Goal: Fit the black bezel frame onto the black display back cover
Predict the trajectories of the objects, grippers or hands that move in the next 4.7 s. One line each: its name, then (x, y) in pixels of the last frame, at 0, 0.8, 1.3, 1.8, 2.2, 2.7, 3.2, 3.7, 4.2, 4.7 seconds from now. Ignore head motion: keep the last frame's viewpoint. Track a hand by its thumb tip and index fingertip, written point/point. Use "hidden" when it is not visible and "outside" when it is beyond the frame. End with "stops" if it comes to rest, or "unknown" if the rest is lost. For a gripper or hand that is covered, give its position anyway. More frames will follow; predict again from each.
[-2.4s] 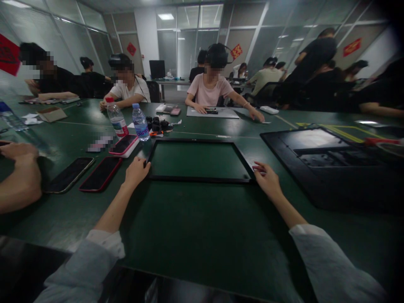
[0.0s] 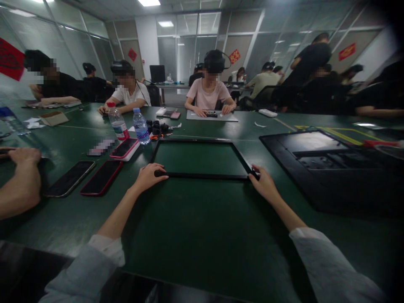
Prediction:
black bezel frame: (198, 158) (203, 145) (209, 117) (212, 115) (210, 123) (201, 135) (204, 140) (204, 146) (203, 148) (201, 149)
black display back cover: (336, 167) (336, 167) (277, 160) (232, 155) (202, 151) (201, 145) (201, 147) stops
left hand: (168, 177)/(165, 173) (166, 169)/(164, 166) (162, 161)/(159, 159) (160, 160)/(157, 158) (162, 161)/(158, 158) (170, 163)/(166, 159) (170, 165)/(167, 161) (171, 168)/(168, 164) (172, 168)/(168, 165) (157, 161)/(152, 151)

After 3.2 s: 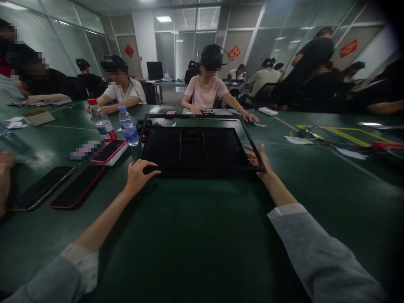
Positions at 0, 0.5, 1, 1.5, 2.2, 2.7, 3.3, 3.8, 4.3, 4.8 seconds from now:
black bezel frame: (197, 142) (197, 149) (196, 151) (194, 152) (188, 155) stops
black display back cover: (193, 149) (193, 149) (194, 151) (193, 153) (187, 156) (186, 158) stops
left hand: (158, 170)/(155, 166) (159, 174)/(156, 169) (160, 174)/(157, 170) (144, 166)/(140, 154) (135, 165)/(131, 159) (135, 162)/(131, 160) (137, 162)/(133, 159) (126, 158)/(124, 146) (158, 169)/(159, 159) (136, 164)/(134, 158)

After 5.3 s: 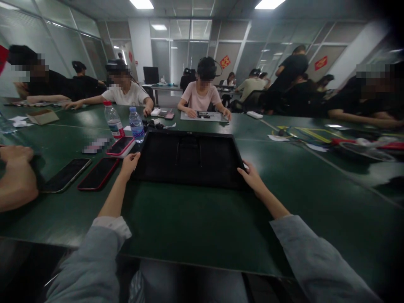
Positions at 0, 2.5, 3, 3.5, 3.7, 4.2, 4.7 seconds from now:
black bezel frame: (189, 157) hidden (314, 133) (252, 129) (219, 136) (192, 147) (192, 152)
black display back cover: (189, 158) hidden (310, 158) stops
left hand: (141, 152)/(140, 155) (143, 156)/(146, 158) (144, 157)/(147, 159) (144, 154)/(145, 155) (151, 154)/(146, 150) (142, 154)/(144, 156) (147, 158)/(146, 162)

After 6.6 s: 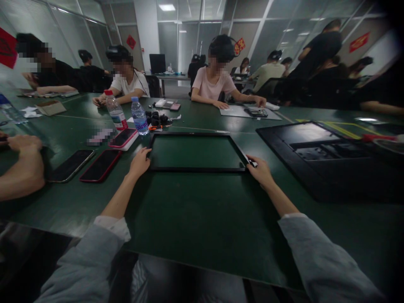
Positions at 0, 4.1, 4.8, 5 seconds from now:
black bezel frame: (195, 151) (211, 109) (205, 138) (199, 142)
left hand: (147, 158)/(151, 149) (160, 148)/(153, 147) (166, 160)/(161, 155) (161, 162)/(156, 157)

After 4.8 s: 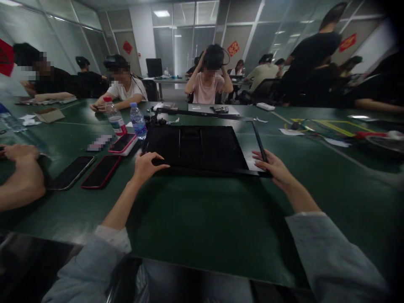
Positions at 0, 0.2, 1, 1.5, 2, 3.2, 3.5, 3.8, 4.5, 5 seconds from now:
black bezel frame: (203, 141) (197, 145) (194, 149) stops
left hand: (166, 164)/(161, 160) (161, 166)/(156, 162) (147, 157)/(141, 150) (143, 158)/(142, 152) (146, 158)/(143, 154) (146, 157)/(141, 156) stops
right hand: (257, 160)/(256, 150) (244, 163)/(245, 150) (240, 160)/(242, 151) (242, 160)/(243, 153) (243, 157)/(246, 151) (243, 160)/(245, 151) (241, 159)/(250, 149) (242, 160)/(247, 150) (242, 160)/(243, 152) (243, 161)/(243, 152)

